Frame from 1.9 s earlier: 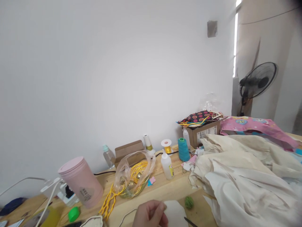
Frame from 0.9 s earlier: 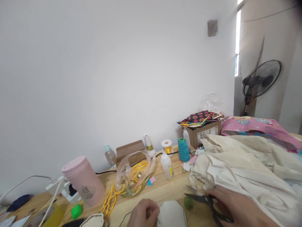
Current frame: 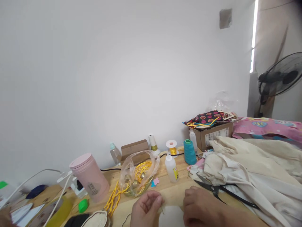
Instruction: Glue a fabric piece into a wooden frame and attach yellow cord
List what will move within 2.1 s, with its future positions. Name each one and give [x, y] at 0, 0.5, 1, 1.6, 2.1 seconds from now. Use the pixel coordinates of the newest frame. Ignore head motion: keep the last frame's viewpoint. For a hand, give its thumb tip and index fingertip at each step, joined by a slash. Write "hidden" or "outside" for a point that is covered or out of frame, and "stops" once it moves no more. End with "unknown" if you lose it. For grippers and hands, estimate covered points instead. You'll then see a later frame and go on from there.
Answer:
short piece of green cord: [162, 210] [180, 185] [180, 191] [181, 198] [182, 196]
left hand: [163, 198]/[160, 197] [179, 188]/[173, 188] [179, 192]/[175, 192] [181, 192]/[175, 189] [184, 196]/[177, 190]
right hand: [190, 224]/outside [187, 187]/[182, 188] [187, 204]/[183, 213] [188, 207]/[186, 214] [182, 196]/[181, 204]

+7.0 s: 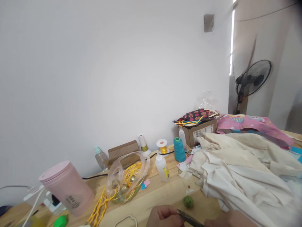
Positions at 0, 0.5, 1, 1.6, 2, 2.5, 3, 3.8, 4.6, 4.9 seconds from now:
black scissors: hidden hidden [217, 183] [216, 195] stops
short piece of green cord: hidden hidden [174, 207] [169, 197] [165, 199] [158, 200] [166, 200] [168, 199] [170, 203] [171, 205]

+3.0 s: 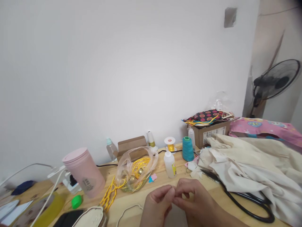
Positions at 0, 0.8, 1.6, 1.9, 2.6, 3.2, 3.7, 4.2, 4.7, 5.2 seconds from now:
short piece of green cord: [174, 194] [176, 194] [179, 197] [179, 199] [179, 201] [178, 193] [179, 194] [178, 195] [179, 198] [177, 196]
left hand: [175, 190]/[179, 193] [178, 190]/[178, 191] [182, 197]/[182, 201] [181, 199]/[182, 203] [184, 202]/[186, 213] [179, 192]/[182, 192] [179, 193]/[183, 202] [179, 191]/[185, 200] [181, 196]/[184, 205] [177, 192]/[178, 201]
right hand: [172, 198]/[173, 205] [179, 192]/[178, 198] [180, 194]/[177, 192] [180, 197]/[176, 199] [180, 200]/[179, 203] [178, 191]/[178, 194] [178, 194]/[177, 196] [179, 192]/[179, 198] [179, 196]/[180, 202] [178, 171]/[178, 155]

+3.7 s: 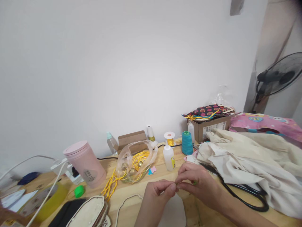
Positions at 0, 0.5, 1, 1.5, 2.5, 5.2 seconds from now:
glue bottle with yellow label: [169, 158] [169, 158] [169, 158] [169, 158] [165, 165] [169, 172]
short piece of green cord: [176, 185] [176, 185] [177, 188] [175, 186] [155, 170] hidden
left hand: [177, 183]/[181, 192] [177, 181]/[183, 190] [179, 186]/[182, 195] [175, 182]/[176, 191] [155, 170]/[156, 167] unknown
right hand: [176, 184]/[175, 186] [177, 183]/[177, 188] [177, 186]/[177, 192] [176, 163]/[177, 148] [167, 173]/[169, 155] [161, 182]/[165, 167]

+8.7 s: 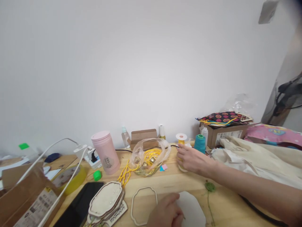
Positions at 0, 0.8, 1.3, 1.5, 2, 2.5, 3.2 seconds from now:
left hand: [175, 215]/[182, 214] [175, 186]/[179, 191] [178, 186]/[178, 192] [180, 187]/[179, 192] [178, 189]/[180, 191] [177, 188]/[181, 191] [173, 180]/[176, 178]
right hand: [180, 160]/[181, 161] [183, 168]/[178, 162] [187, 173]/[180, 167] [186, 178]/[182, 172] [191, 198]/[185, 193] [189, 199]/[187, 195] [193, 202]/[189, 200]

